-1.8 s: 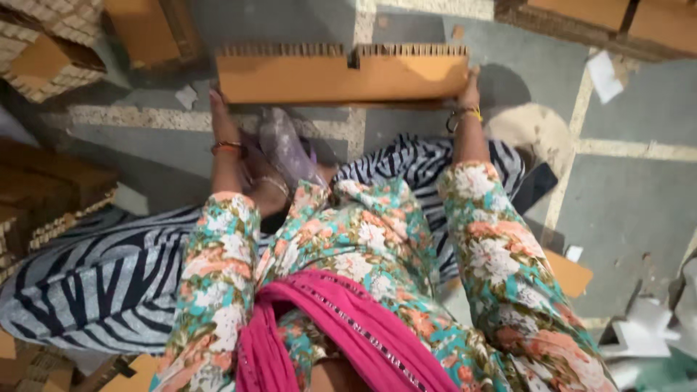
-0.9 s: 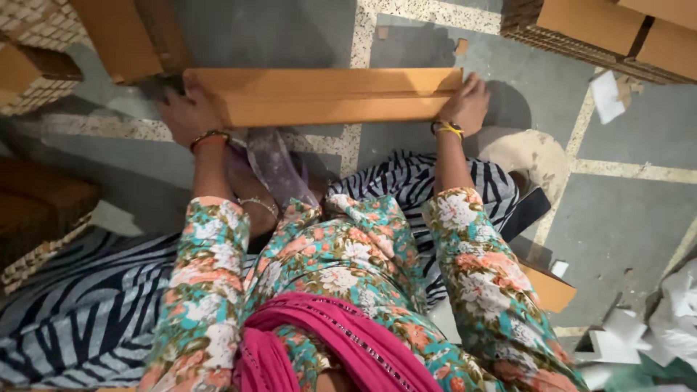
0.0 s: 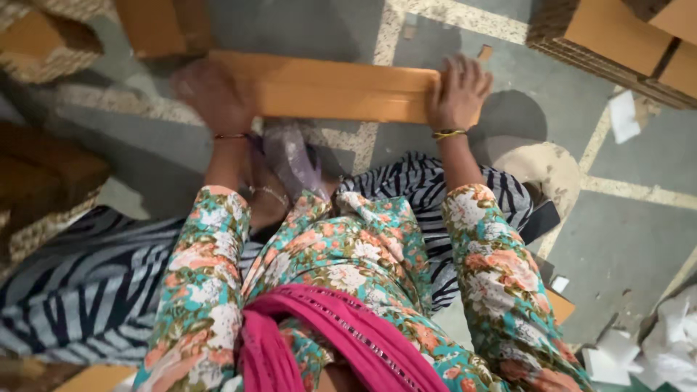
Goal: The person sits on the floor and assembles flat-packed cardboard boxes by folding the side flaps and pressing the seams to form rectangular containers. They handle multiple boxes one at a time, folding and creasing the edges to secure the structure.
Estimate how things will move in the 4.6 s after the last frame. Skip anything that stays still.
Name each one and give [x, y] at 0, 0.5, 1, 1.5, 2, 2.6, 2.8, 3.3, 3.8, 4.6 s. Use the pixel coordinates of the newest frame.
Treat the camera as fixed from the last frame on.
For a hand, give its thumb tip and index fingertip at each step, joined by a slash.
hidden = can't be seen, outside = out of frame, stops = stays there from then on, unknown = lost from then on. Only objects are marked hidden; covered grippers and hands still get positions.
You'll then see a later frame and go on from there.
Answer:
long brown folded cardboard piece: [338, 90] [340, 97] [338, 105] [341, 98] [334, 107] [335, 103] [340, 100] [351, 107] [361, 103] [339, 93]
left hand: [248, 81]/[223, 64] [338, 127]/[332, 68] [334, 132]/[325, 74] [299, 126]/[309, 76] [254, 129]/[250, 81] [255, 127]/[244, 80] [264, 126]/[244, 76] [349, 114]/[347, 83] [362, 114]/[363, 74] [182, 92]/[203, 86]
right hand: [431, 80]/[445, 60] [336, 102]/[354, 68] [335, 104]/[349, 76] [366, 129]/[372, 77] [410, 134]/[429, 90] [412, 132]/[432, 84] [403, 135]/[418, 76] [352, 122]/[353, 78] [368, 124]/[372, 72] [479, 68]/[455, 75]

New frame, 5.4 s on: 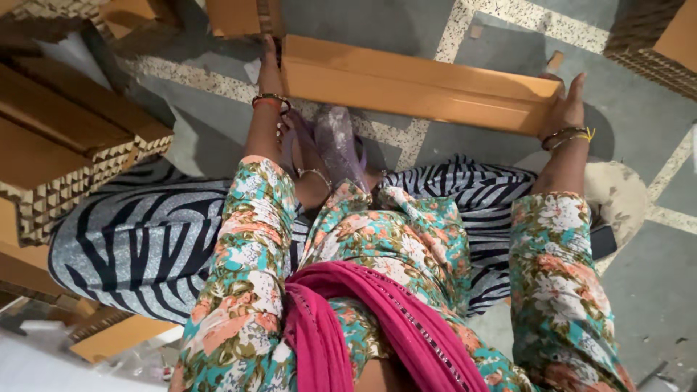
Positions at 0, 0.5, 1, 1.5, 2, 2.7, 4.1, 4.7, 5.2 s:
long brown folded cardboard piece: [419, 87] [418, 90] [417, 91] [422, 88] [415, 83] [420, 86] [431, 96] stops
left hand: [267, 37]/[273, 42] [271, 46]/[270, 43] [270, 48]/[274, 46] [276, 46]/[279, 61] [276, 42]/[279, 49] [279, 42]/[283, 55] [334, 41]/[311, 49] [330, 38]/[311, 49] [322, 42]/[312, 48]
right hand: [588, 73]/[540, 74] [586, 78]/[543, 82] [581, 78]/[540, 83] [587, 76]/[544, 79] [592, 76]/[550, 65] [538, 84]/[544, 76] [562, 86]/[559, 87] [562, 87]/[554, 83] [564, 83]/[557, 79]

